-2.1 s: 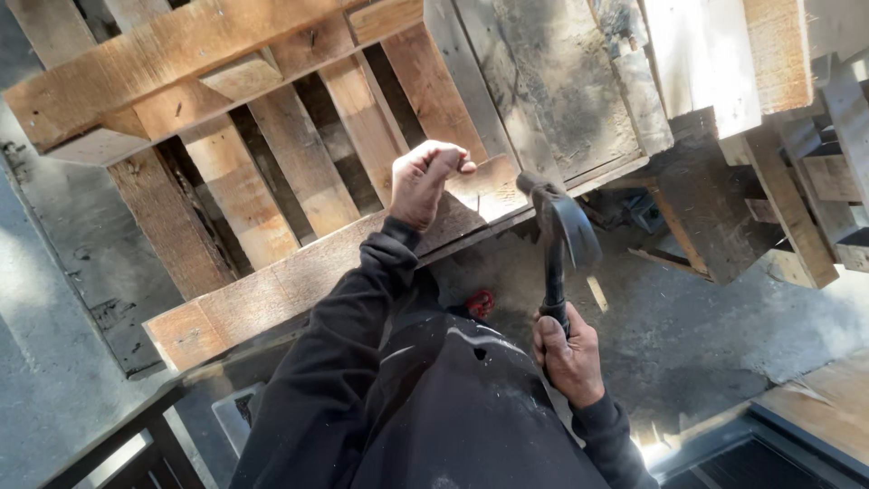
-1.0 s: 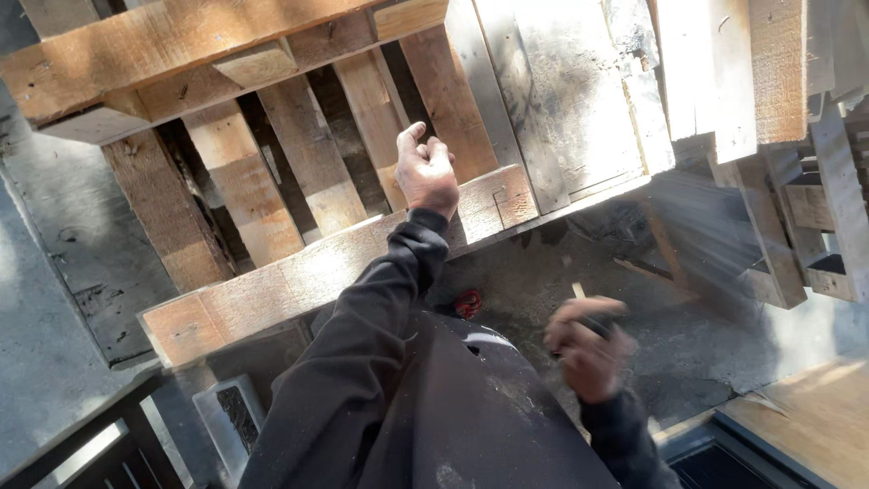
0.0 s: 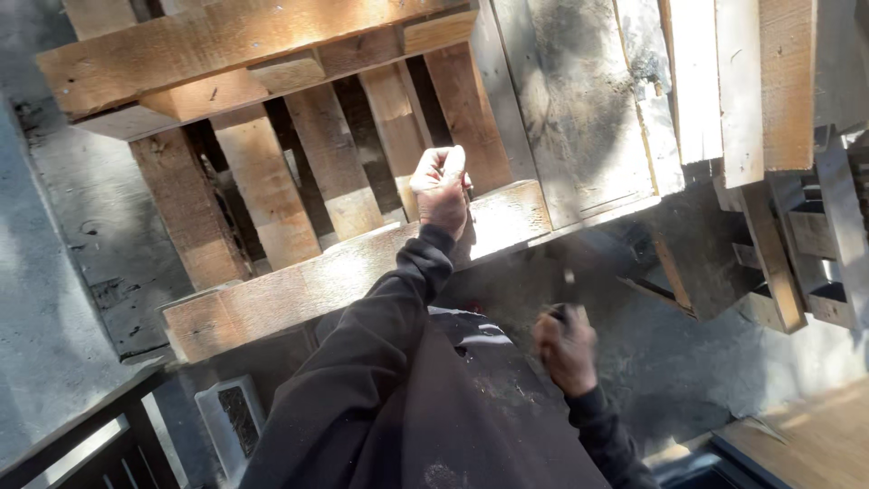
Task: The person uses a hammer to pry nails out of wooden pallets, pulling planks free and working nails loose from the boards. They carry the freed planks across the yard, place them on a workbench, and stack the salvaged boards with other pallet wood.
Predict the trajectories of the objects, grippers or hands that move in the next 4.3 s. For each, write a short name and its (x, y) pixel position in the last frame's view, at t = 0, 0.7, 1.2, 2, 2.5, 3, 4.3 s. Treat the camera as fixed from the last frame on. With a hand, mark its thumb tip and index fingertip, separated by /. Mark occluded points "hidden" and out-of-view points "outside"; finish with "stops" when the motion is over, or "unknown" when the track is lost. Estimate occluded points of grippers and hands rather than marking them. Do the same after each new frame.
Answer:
claw hammer with black handle: (559, 292) (482, 288) (387, 297) (293, 329) (361, 359) (346, 354) (299, 291)
small bunch of nails: (443, 166) (319, 299) (210, 417) (200, 297) hidden hidden hidden
left hand: (456, 151)/(457, 161) outside (223, 405)/(229, 398) (217, 281)/(210, 272) (231, 339)/(183, 268) (223, 334)/(190, 279) (156, 278)/(172, 272)
right hand: (558, 321)/(556, 317) (492, 338)/(488, 339) (398, 341)/(409, 343) (311, 373)/(327, 374) (371, 401)/(388, 396) (349, 395)/(362, 395) (320, 318)/(336, 329)

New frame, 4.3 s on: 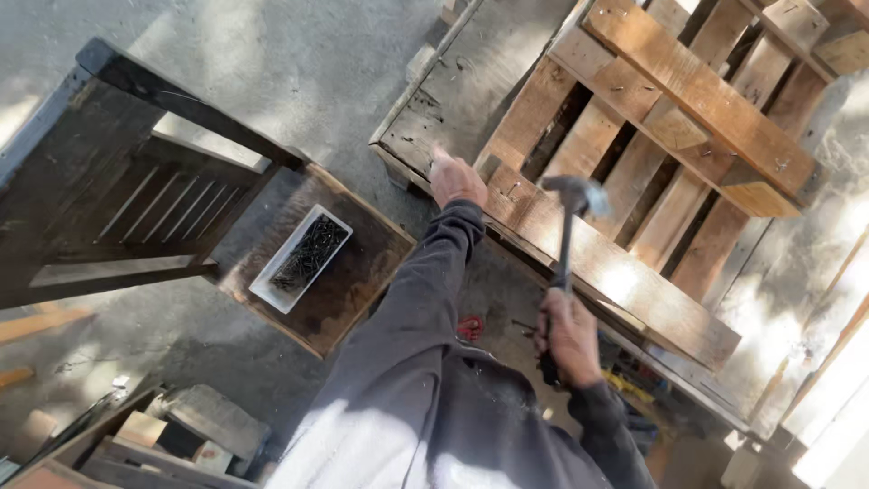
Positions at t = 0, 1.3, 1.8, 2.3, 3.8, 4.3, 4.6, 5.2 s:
claw hammer with black handle: (563, 265) (553, 305) (518, 309) (501, 308) (504, 298) (513, 298) (651, 391) (623, 376)
small bunch of nails: hidden (448, 185) (457, 215) (475, 210) hidden hidden hidden hidden
left hand: (455, 153)/(451, 158) (454, 153)/(467, 154) (454, 193)/(454, 197) (493, 218)/(493, 212) (460, 158)/(458, 153) (482, 168)/(456, 144) (454, 155)/(449, 157) (553, 266)/(557, 259)
right hand: (561, 294)/(548, 309) (521, 332)/(520, 330) (492, 337)/(483, 345) (477, 333)/(469, 341) (494, 322)/(489, 325) (502, 321)/(500, 321) (566, 356)/(567, 329) (604, 391)/(581, 393)

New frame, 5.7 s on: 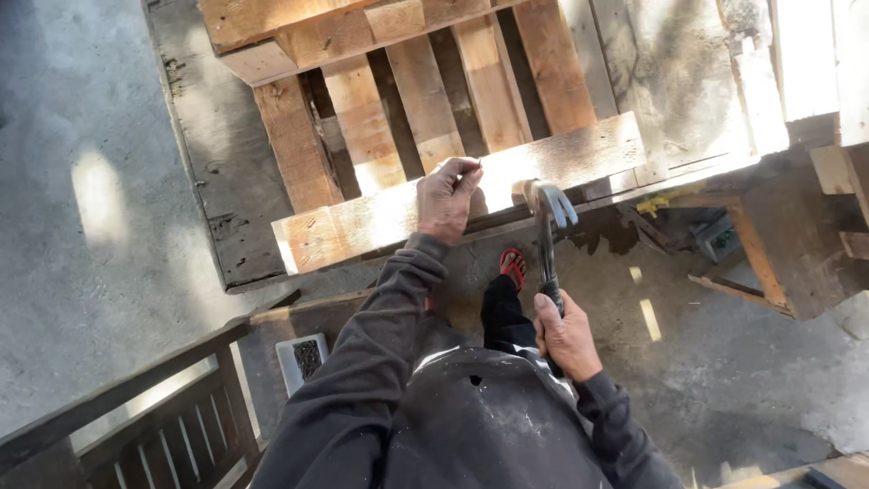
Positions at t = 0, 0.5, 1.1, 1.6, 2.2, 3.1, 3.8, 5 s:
claw hammer with black handle: (547, 258) (545, 244) (808, 333) hidden hidden (555, 245) (532, 250) (541, 232)
small bunch of nails: (459, 177) (457, 179) (393, 138) hidden hidden (435, 201) (441, 200) hidden
left hand: (479, 173)/(476, 168) (474, 176)/(476, 166) (399, 137)/(390, 124) (400, 125)/(399, 123) (408, 125)/(406, 125) (453, 198)/(451, 189) (454, 196)/(455, 182) (396, 149)/(382, 148)
right hand: (537, 298)/(538, 310) (545, 292)/(547, 303) (804, 364)/(731, 307) outside/(829, 293) (801, 332)/(751, 293) (541, 302)/(540, 301) (545, 309)/(545, 309) (840, 329)/(775, 302)

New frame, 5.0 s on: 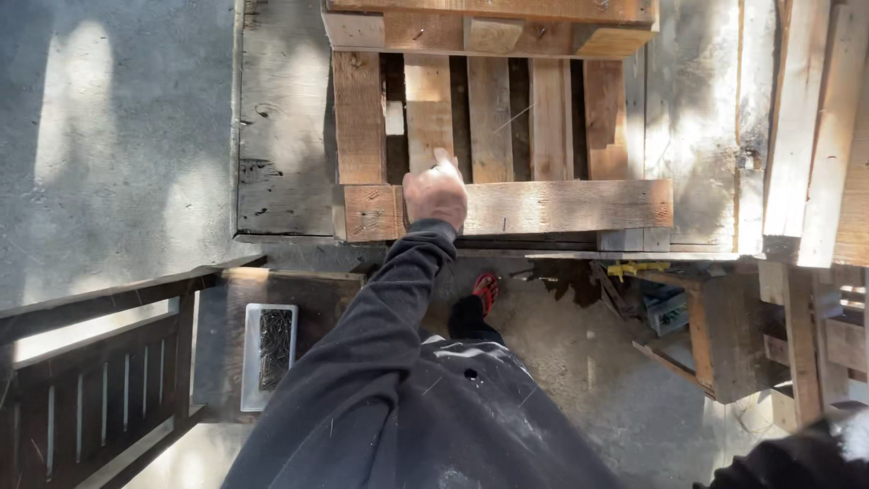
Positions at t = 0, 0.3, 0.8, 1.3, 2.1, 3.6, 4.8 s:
claw hammer with black handle: (574, 272) (578, 268) (549, 277) (393, 282) (298, 134) hidden hidden
wooden pallet: (489, 27) (489, 27) (489, 27) (489, 27) (506, 13) (495, 128) (804, 459)
left hand: (453, 159)/(438, 154) (452, 163)/(437, 159) (457, 160)/(448, 160) (394, 297)/(370, 269) (318, 156)/(288, 138) (491, 105)/(455, 99) outside
right hand: (839, 405)/(790, 375) (574, 326)/(568, 331) (545, 321)/(540, 335) (434, 326)/(438, 313) (556, 224)/(558, 215) (512, 306)/(521, 341) outside

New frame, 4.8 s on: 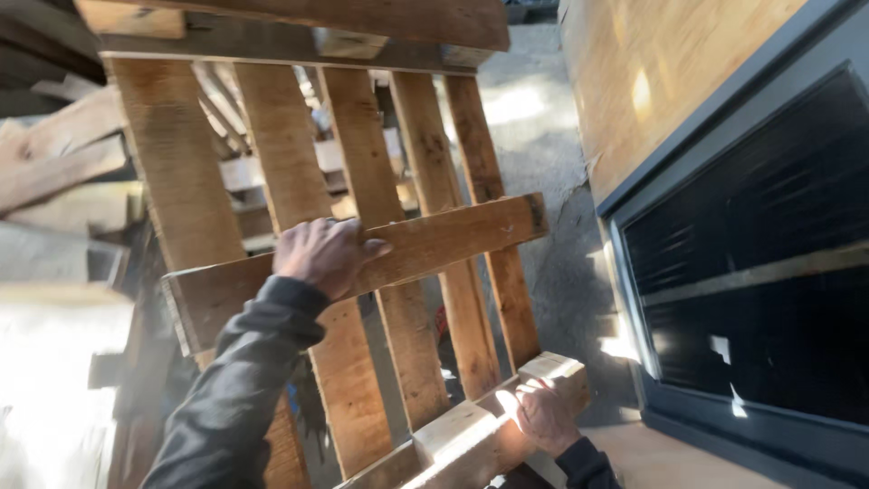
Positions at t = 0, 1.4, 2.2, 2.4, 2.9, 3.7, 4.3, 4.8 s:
wooden pallet: (367, 258) outside outside outside outside outside outside outside
left hand: (391, 243)/(357, 245) outside outside outside outside outside outside outside
right hand: (511, 395)/(522, 405) (558, 22)/(567, 38) outside outside outside outside outside outside

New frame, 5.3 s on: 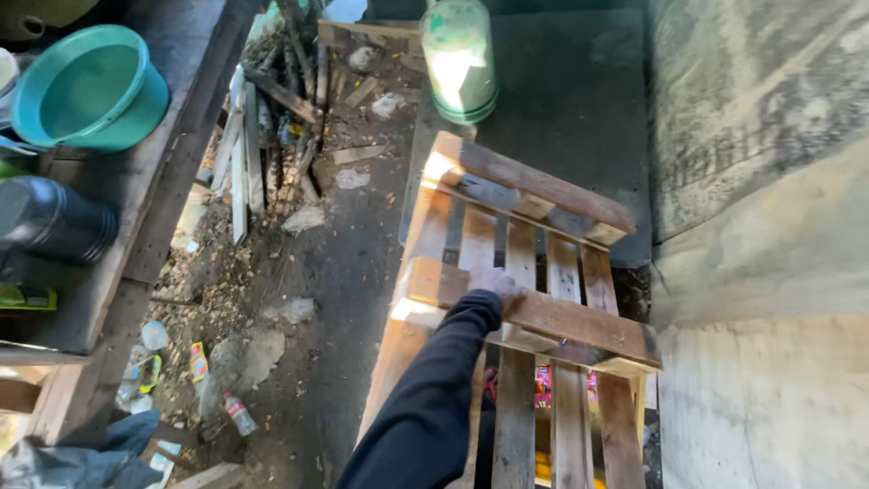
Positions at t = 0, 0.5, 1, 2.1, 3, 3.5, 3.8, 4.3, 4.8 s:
wooden pallet: (523, 326) (544, 264) (528, 234) (590, 76) (591, 91) (589, 95) (586, 99) (565, 122) (587, 77)
left hand: (525, 291)/(507, 286) (549, 224)/(531, 223) (384, 214)/(397, 219) (472, 119)/(490, 126) (512, 211)/(508, 204) (516, 202)/(519, 181) (514, 198)/(515, 182) (483, 219)/(475, 222) (504, 168)/(507, 173)
right hand: (578, 429)/(578, 434) (566, 413)/(568, 424) (529, 315)/(533, 335) (589, 123)/(605, 95) (599, 186)/(590, 193) (579, 189)/(576, 192) (604, 190)/(605, 198) (587, 211)/(594, 216) (616, 165)/(614, 167)

